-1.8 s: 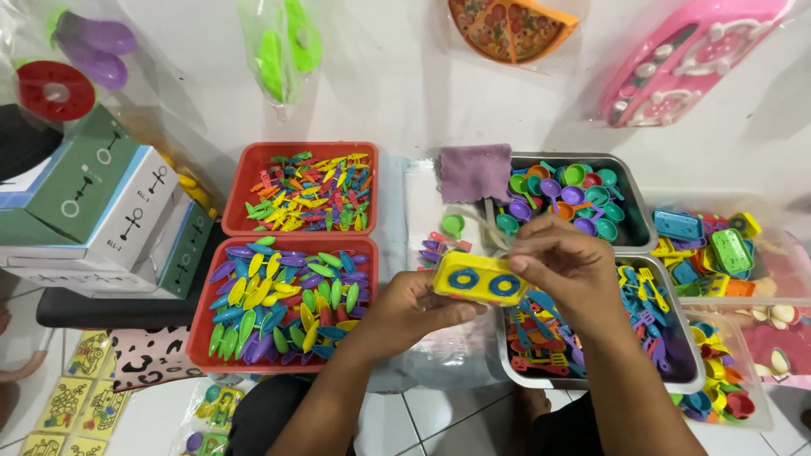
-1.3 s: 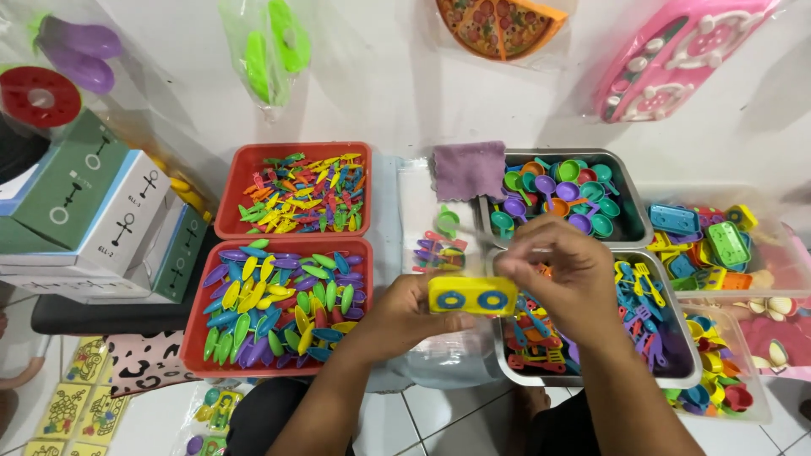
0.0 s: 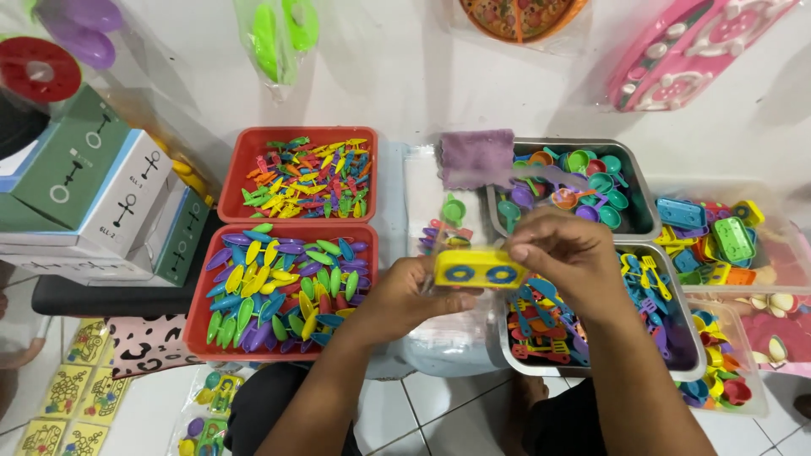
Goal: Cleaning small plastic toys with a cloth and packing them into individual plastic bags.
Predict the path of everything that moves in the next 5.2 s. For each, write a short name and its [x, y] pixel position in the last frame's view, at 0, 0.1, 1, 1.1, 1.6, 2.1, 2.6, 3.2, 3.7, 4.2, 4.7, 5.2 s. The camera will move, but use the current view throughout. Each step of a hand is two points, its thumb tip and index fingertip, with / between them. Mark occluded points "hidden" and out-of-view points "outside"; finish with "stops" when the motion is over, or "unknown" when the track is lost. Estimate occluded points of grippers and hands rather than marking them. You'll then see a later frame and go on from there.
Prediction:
yellow toy stove with blue burners: [479, 270] [474, 276] [472, 265] [471, 273] [470, 285] [466, 267] [470, 268] [451, 276] [444, 298] [439, 287] [453, 345] [438, 353]
clear plastic bag: [482, 241] [484, 243] [478, 236] [478, 235] [487, 248] [470, 236] [479, 223] [454, 222] [452, 232] [451, 221] [433, 254] [440, 278]
left hand: [469, 309]/[474, 288] [463, 307]/[466, 288] [462, 268]/[474, 252] [459, 262]/[473, 251] [467, 267]/[480, 255] [456, 248]/[468, 236] [463, 257]/[472, 245] [437, 238]/[451, 225] [437, 229]/[449, 225] [431, 224]/[446, 217] [415, 222]/[430, 215] [418, 241]/[427, 251]
right hand: [511, 252]/[512, 244] [511, 252]/[513, 244] [493, 271]/[492, 254] [497, 275]/[492, 264] [494, 270]/[493, 255] [481, 278]/[470, 249] [505, 251]/[501, 245] [478, 280]/[477, 268] [475, 278]/[465, 270] [473, 278]/[470, 271] [469, 333]/[462, 324] [486, 244]/[485, 230]

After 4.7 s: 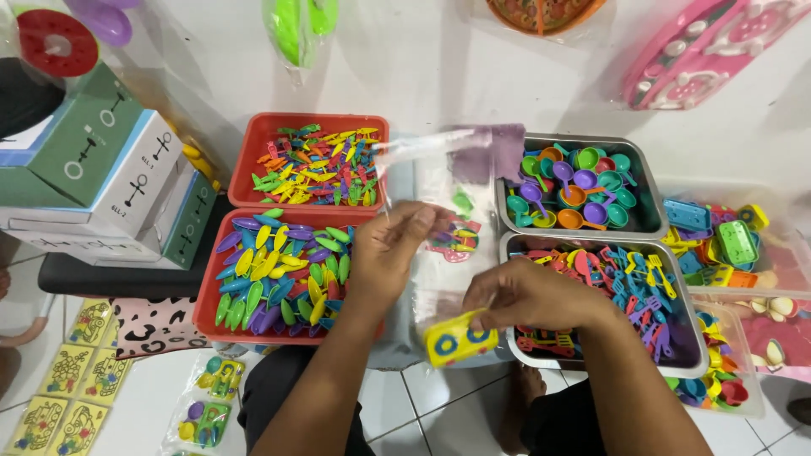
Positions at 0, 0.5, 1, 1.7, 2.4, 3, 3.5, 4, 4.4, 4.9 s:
yellow toy stove with blue burners: [460, 338] [445, 346] [447, 345] [429, 353] [425, 354] [409, 351] [434, 349] [449, 340] stops
clear plastic bag: [444, 247] [449, 271] [444, 273] [433, 272] [423, 273] [415, 268] [463, 299] [467, 292] [473, 285] [459, 290]
red toy cutlery set: [454, 238] [454, 238] [454, 238] [457, 216] [477, 228] [487, 222] [506, 210] [507, 209] [510, 209] [507, 226]
left hand: [429, 215]/[443, 208] [429, 234]/[437, 244] [420, 241]/[430, 234] [415, 238]/[424, 236] [412, 238]/[422, 231] [421, 237]/[437, 225] [468, 294]/[479, 272] [466, 285]/[475, 256] [471, 292]/[474, 285] [468, 280]/[478, 257]
right hand: [476, 328]/[468, 319] [494, 241]/[493, 226] [455, 206]/[459, 199] [480, 200]/[476, 192] [458, 197]/[471, 196] [547, 206]/[551, 191] [556, 215]/[571, 195] [552, 210]/[562, 193] [555, 212]/[564, 197] [548, 236]/[563, 221]

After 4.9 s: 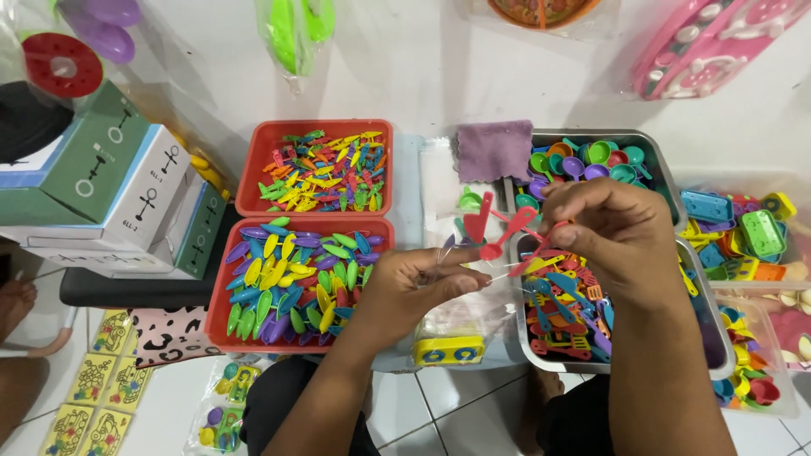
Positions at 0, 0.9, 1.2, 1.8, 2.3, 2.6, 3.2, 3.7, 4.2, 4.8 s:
yellow toy stove with blue burners: [450, 351] [445, 360] [445, 360] [460, 329] [505, 293] [489, 301] [494, 307] [487, 287] [479, 286] [479, 280]
clear plastic bag: [463, 298] [458, 286] [460, 287] [479, 262] [512, 236] [508, 227] [522, 204] [520, 184] stops
red toy cutlery set: [507, 233] [472, 247] [465, 250] [491, 255] [530, 227] [515, 257] [509, 261] [507, 241] [496, 240] [484, 247]
left hand: [471, 288]/[481, 262] [459, 269]/[466, 260] [460, 263]/[468, 252] [483, 297]/[493, 290] [495, 292]/[507, 281] [486, 286]/[470, 308] [481, 297]/[489, 292] [489, 313]/[489, 298] [487, 311]/[484, 288] [480, 308]/[479, 281]
right hand: [552, 240]/[566, 225] [502, 237]/[509, 218] [495, 227]/[537, 144] [517, 251]/[517, 214] [560, 224]/[561, 211] [543, 252]/[542, 199] [532, 234]/[524, 208] [503, 245]/[503, 243] [503, 253]/[492, 238] [528, 232]/[523, 220]

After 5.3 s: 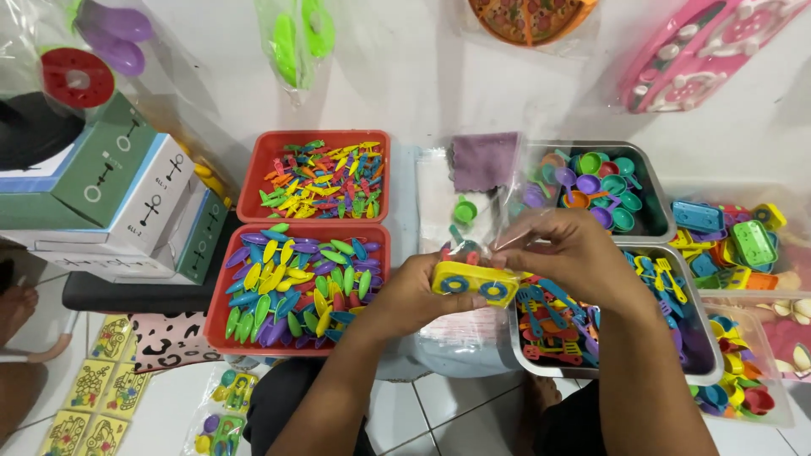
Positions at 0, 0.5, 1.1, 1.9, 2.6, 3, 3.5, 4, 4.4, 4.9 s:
yellow toy stove with blue burners: [475, 284] [469, 279] [451, 327] [442, 314] [451, 313] [465, 308] [456, 312] [448, 316] [463, 290] [473, 301]
clear plastic bag: [520, 203] [518, 217] [446, 259] [434, 259] [462, 265] [484, 265] [470, 268] [462, 267] [477, 248] [486, 236]
red toy cutlery set: [466, 257] [457, 251] [443, 307] [432, 295] hidden hidden hidden hidden hidden hidden
pair of purple toy vegetables: hidden hidden hidden hidden [545, 237] [513, 238] [480, 252] [466, 236] [483, 227] [478, 254]
left hand: [473, 308]/[476, 279] [469, 303]/[471, 276] [437, 236]/[453, 222] [429, 237]/[442, 224] [472, 264]/[481, 253] [483, 286]/[489, 272] [479, 283]/[484, 267] [461, 265]/[468, 250] [472, 283]/[480, 271] [475, 286]/[480, 271]
right hand: [504, 263]/[500, 253] [491, 258]/[488, 247] [462, 297]/[452, 292] [476, 260]/[465, 253] [568, 251]/[587, 227] [533, 249]/[551, 228] [500, 261]/[503, 242] [485, 248]/[486, 224] [501, 241]/[504, 217] [506, 237]/[503, 227]

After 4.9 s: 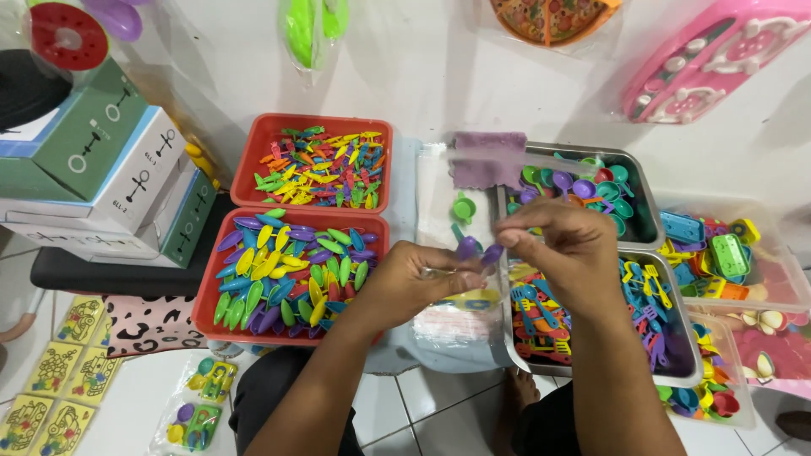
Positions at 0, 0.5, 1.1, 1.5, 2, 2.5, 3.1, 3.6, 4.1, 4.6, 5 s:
yellow toy stove with blue burners: [471, 299] [468, 299] [472, 307] [472, 297] [472, 285] [471, 278] [469, 273] [475, 271] [486, 277] [481, 269] [468, 252]
clear plastic bag: [488, 234] [495, 209] [490, 225] [474, 242] [487, 235] [496, 214] [481, 222] [494, 216] [501, 227] [498, 231] [478, 212]
pair of purple toy vegetables: [480, 252] [482, 255] [476, 263] [473, 258] [472, 250] [473, 244] [473, 248] [471, 256] [481, 264] [470, 263] [450, 247]
left hand: [475, 284]/[480, 270] [467, 281]/[480, 269] [466, 296]/[476, 266] [470, 298]/[475, 243] [464, 286]/[467, 245] [465, 298]/[467, 280] [467, 288]/[469, 272] [468, 290]/[471, 272] [485, 295]/[487, 267] [481, 292]/[476, 265] [467, 271]/[469, 246]
right hand: [508, 236]/[506, 226] [498, 240]/[500, 219] [497, 242]/[491, 221] [493, 260]/[486, 240] [489, 248]/[481, 233] [493, 239]/[490, 226] [495, 238]/[487, 230] [494, 240]/[493, 235] [499, 237]/[502, 226] [482, 251]/[489, 223] [490, 230]/[491, 200]

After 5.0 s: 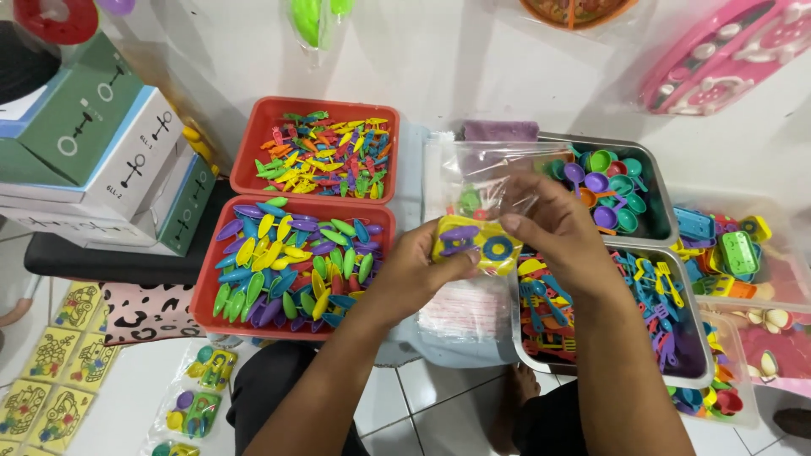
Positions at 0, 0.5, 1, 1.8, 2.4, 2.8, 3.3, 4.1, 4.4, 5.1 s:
yellow toy stove with blue burners: [476, 244] [447, 304] [448, 303] [451, 303] [450, 301] [449, 307] [471, 315] [461, 335] stops
clear plastic bag: [488, 203] [442, 242] [444, 254] [437, 245] [437, 242] [438, 245] [471, 262] [463, 272] [474, 278] [477, 272]
pair of purple toy vegetables: [457, 239] [438, 313] [439, 313] [441, 312] [441, 311] [441, 318] [454, 327] [444, 339] stops
pair of small yellow toy pieces: hidden hidden [447, 265] [459, 259] [459, 246] [509, 212] [600, 257] [590, 211] [602, 224] [571, 216]
left hand: [475, 265]/[477, 239] [433, 209]/[444, 194] [452, 225]/[450, 213] [430, 208]/[429, 199] [420, 205]/[421, 196] [423, 208]/[432, 187] [476, 273]/[488, 254] [460, 248]/[467, 234] [481, 267]/[477, 251] [484, 274]/[480, 249]
right hand: [500, 223]/[502, 191] [458, 271]/[446, 269] [488, 260]/[471, 231] [472, 254]/[476, 245] [470, 247]/[468, 233] [509, 219]/[505, 204] [562, 275]/[554, 255] [581, 222]/[591, 197] [567, 241]/[585, 207] [538, 240]/[554, 215]

